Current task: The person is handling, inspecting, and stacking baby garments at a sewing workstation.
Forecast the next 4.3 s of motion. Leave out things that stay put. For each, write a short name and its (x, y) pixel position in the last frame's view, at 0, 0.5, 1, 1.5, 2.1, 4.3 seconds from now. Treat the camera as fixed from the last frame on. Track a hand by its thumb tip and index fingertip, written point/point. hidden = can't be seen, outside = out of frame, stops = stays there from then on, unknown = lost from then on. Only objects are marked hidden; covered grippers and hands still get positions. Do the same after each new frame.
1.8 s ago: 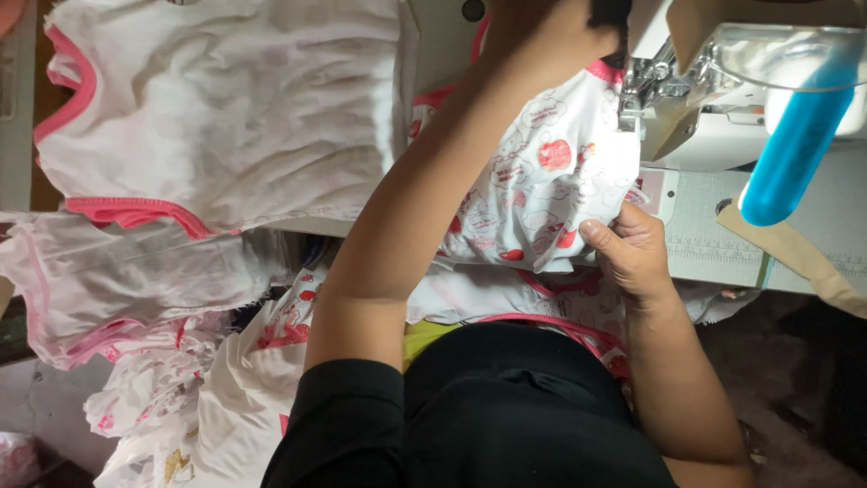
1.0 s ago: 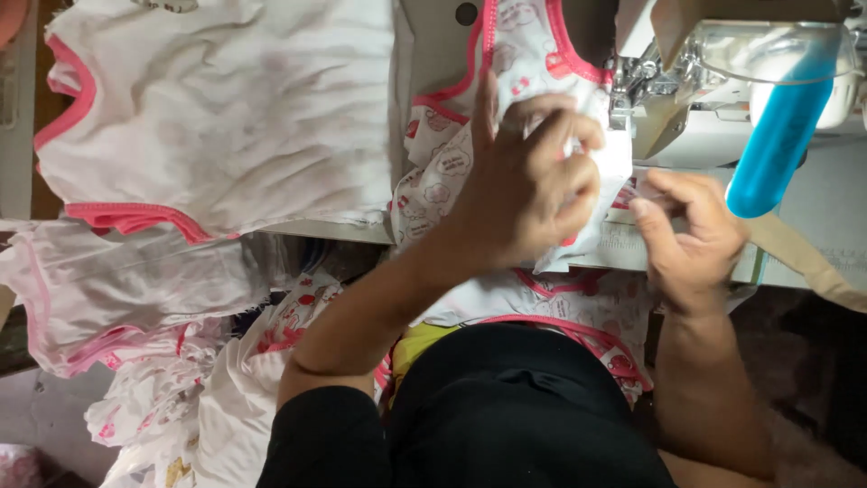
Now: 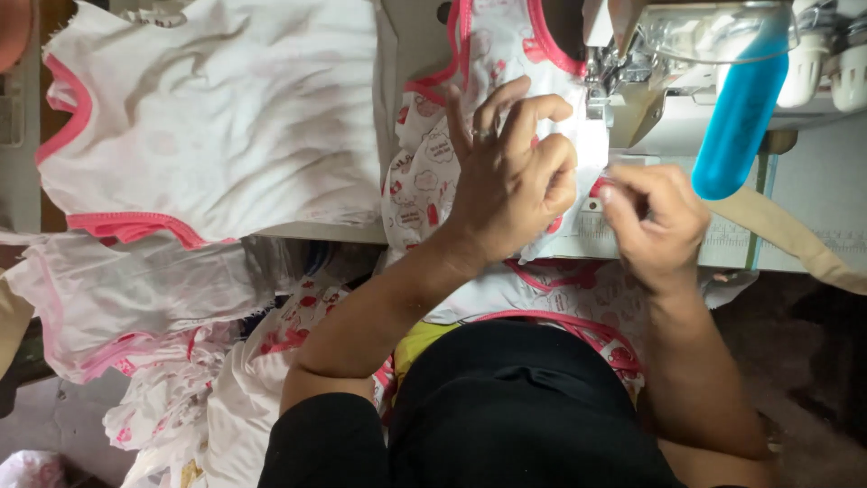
white printed baby vest with pink trim: (488, 142) (480, 145) (495, 149) (495, 158) (497, 172) (260, 181)
left hand: (552, 148)/(548, 166) (549, 153)/(547, 148) (568, 219)/(579, 205) (560, 288)/(560, 260) (569, 318)/(578, 310) (41, 209)/(0, 203)
right hand: (606, 188)/(612, 175) (618, 158)/(610, 161) (578, 208)/(581, 198) (565, 269)/(571, 268) (580, 318)/(605, 259) (527, 109)/(531, 113)

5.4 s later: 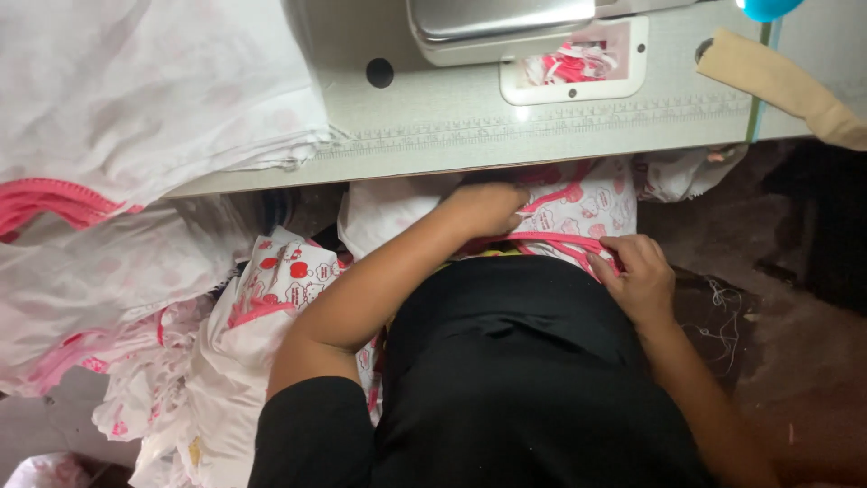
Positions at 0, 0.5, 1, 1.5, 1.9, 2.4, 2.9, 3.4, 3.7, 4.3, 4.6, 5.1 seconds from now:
white printed baby vest with pink trim: (528, 217) (573, 217) (352, 229) (377, 135) (391, 137) (386, 141) (379, 149) (373, 152) (375, 152) (355, 166) (357, 166) (375, 162)
left hand: (521, 223)/(525, 206) (519, 225)/(500, 214) (252, 51)/(246, 31) (432, 148)/(439, 142) (496, 148)/(489, 144) (492, 173)/(490, 162) (490, 183)/(484, 179) (480, 182)/(478, 183) (465, 167)/(460, 167) (484, 176)/(480, 175) (489, 171)/(483, 161) (474, 150)/(469, 153)
right hand: (591, 254)/(602, 241) (693, 240)/(692, 228) (522, 186)/(513, 183) (496, 114)/(497, 106) (534, 141)/(545, 131) (528, 126)/(544, 125) (495, 173)/(508, 124) (518, 152)/(521, 149) (514, 147)/(511, 145) (497, 168)/(489, 167) (495, 172)/(492, 173) (517, 195)/(500, 161)

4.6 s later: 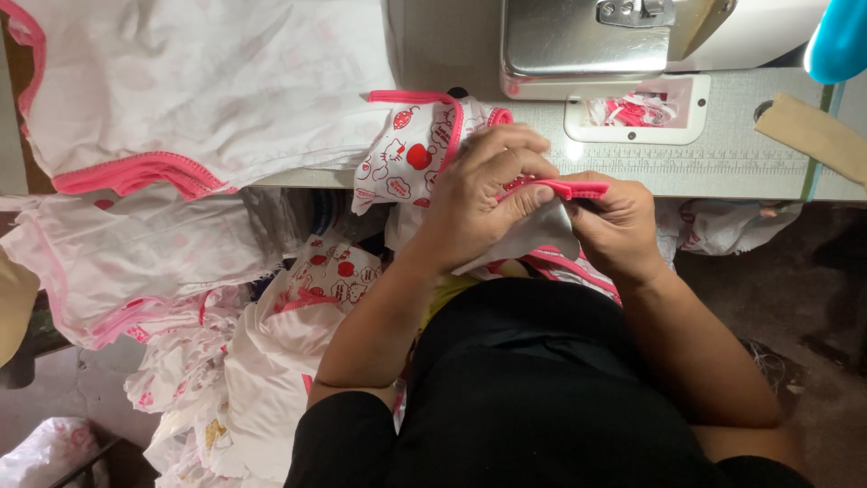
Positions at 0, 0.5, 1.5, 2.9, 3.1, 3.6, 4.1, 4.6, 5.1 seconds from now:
white printed baby vest with pink trim: (447, 169) (456, 170) (568, 280) (448, 57) (440, 42) (466, 61) (430, 57) (446, 56) (449, 68)
left hand: (556, 190)/(551, 180) (543, 170)/(537, 173) (556, 357)/(582, 354) outside outside outside outside outside outside
right hand: (553, 196)/(550, 197) (572, 219)/(557, 188) (588, 395)/(609, 365) (625, 97)/(618, 73) (622, 91)/(619, 62) (605, 106)/(630, 70) (626, 116)/(639, 83) (635, 81)/(647, 58) (615, 94)/(637, 63)

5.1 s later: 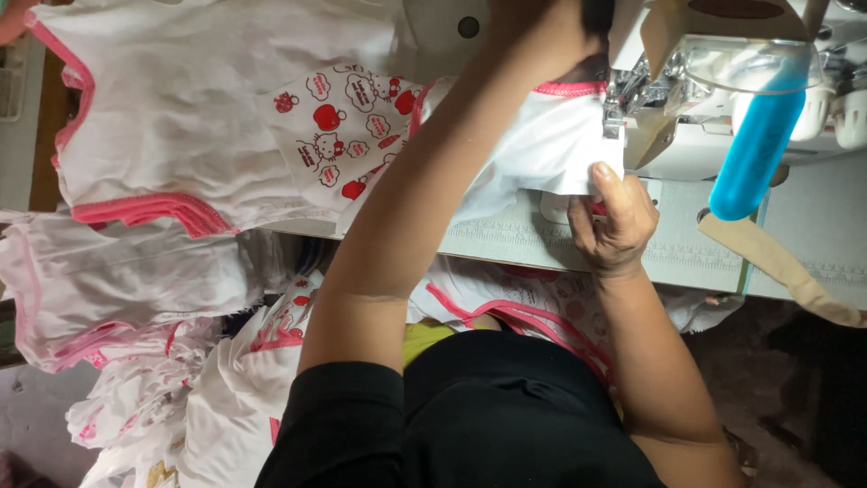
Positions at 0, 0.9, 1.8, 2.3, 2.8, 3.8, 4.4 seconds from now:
white printed baby vest with pink trim: (447, 149) (435, 144) (440, 141) (439, 141) (427, 122) (631, 270) (530, 298)
left hand: (603, 42)/(582, 30) (570, 161)/(563, 156) (571, 122)/(583, 116) (579, 125)/(603, 92) (551, 38)/(548, 41) (623, 275)/(623, 265) (536, 315)/(531, 301)
right hand: (584, 189)/(601, 170) (620, 173)/(622, 159) (607, 141)/(604, 143) (670, 150)/(659, 150) (621, 195)/(625, 190) (689, 264)/(680, 258) (539, 331)/(560, 281)

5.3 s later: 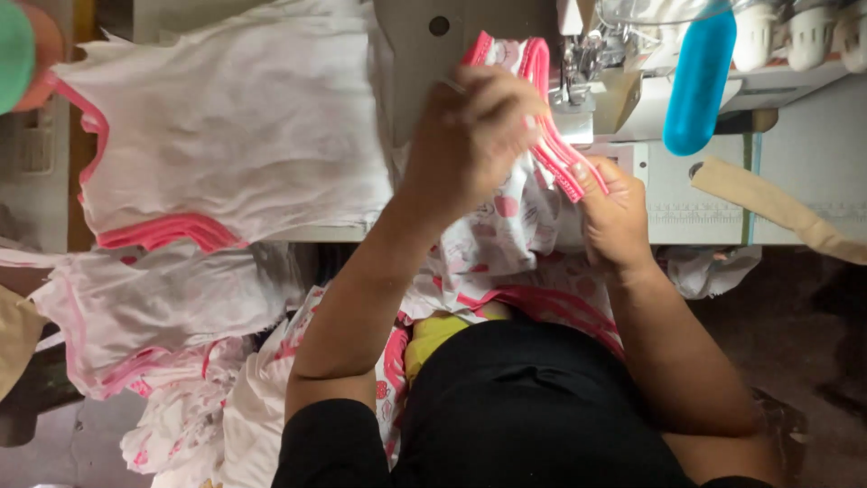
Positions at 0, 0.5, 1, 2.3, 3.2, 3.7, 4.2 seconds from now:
white printed baby vest with pink trim: (508, 190) (500, 204) (506, 218) (472, 184) (491, 173) (508, 159) (508, 151)
left hand: (537, 118)/(529, 100) (535, 160)/(518, 152) (589, 187)/(571, 180) unknown
right hand: (573, 167)/(564, 166) (590, 159)/(589, 147) (573, 204)/(575, 193) (546, 267)/(537, 262) (566, 215)/(562, 236) (568, 188)/(555, 183) (567, 188)/(563, 175)

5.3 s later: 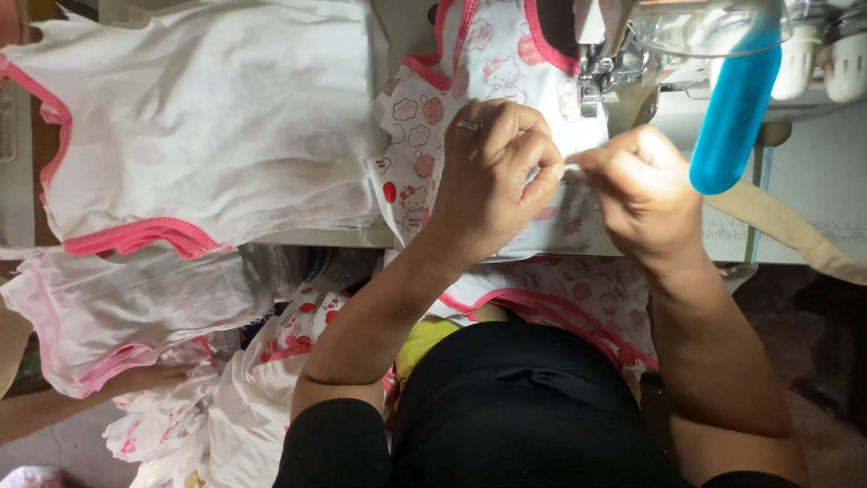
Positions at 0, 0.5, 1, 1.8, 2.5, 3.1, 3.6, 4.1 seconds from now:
white printed baby vest with pink trim: (494, 136) (496, 153) (504, 170) (498, 170) (502, 86) (572, 244) (172, 125) (269, 156)
left hand: (545, 156)/(535, 168) (595, 226)/(588, 225) (564, 285)/(567, 276) (576, 172)/(564, 124) (470, 20)/outside (535, 276)/(563, 251) outside (349, 248)/(358, 241)
right hand: (590, 155)/(576, 155) (596, 221)/(593, 228) (578, 271)/(588, 275) (560, 286)/(556, 274) (562, 197)/(567, 167) (686, 285)/(705, 275) unknown

